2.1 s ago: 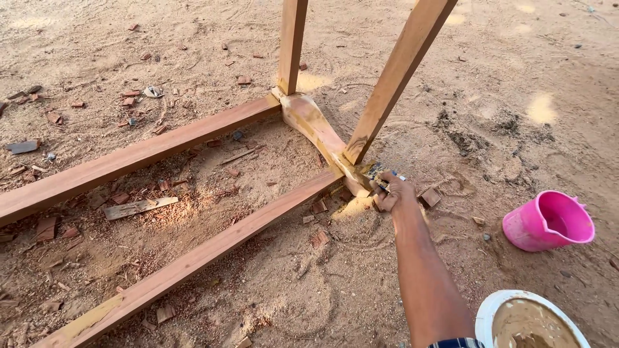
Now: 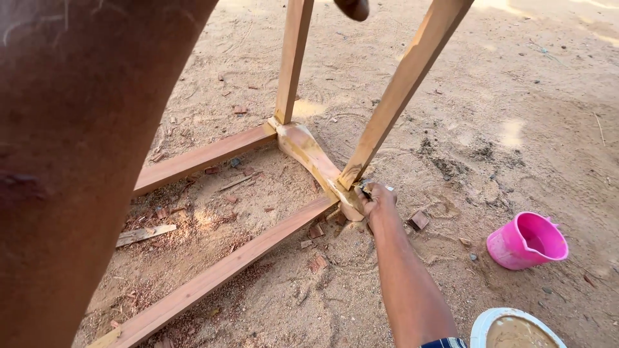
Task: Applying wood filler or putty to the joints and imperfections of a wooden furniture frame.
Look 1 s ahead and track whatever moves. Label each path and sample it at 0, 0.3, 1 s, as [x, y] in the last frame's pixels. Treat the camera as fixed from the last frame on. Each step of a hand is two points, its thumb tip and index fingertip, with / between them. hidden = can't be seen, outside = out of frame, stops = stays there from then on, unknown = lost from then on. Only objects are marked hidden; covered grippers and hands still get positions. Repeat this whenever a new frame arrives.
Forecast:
right hand: [370, 184]/[366, 185] [374, 172]/[374, 172] [369, 197]/[364, 196]

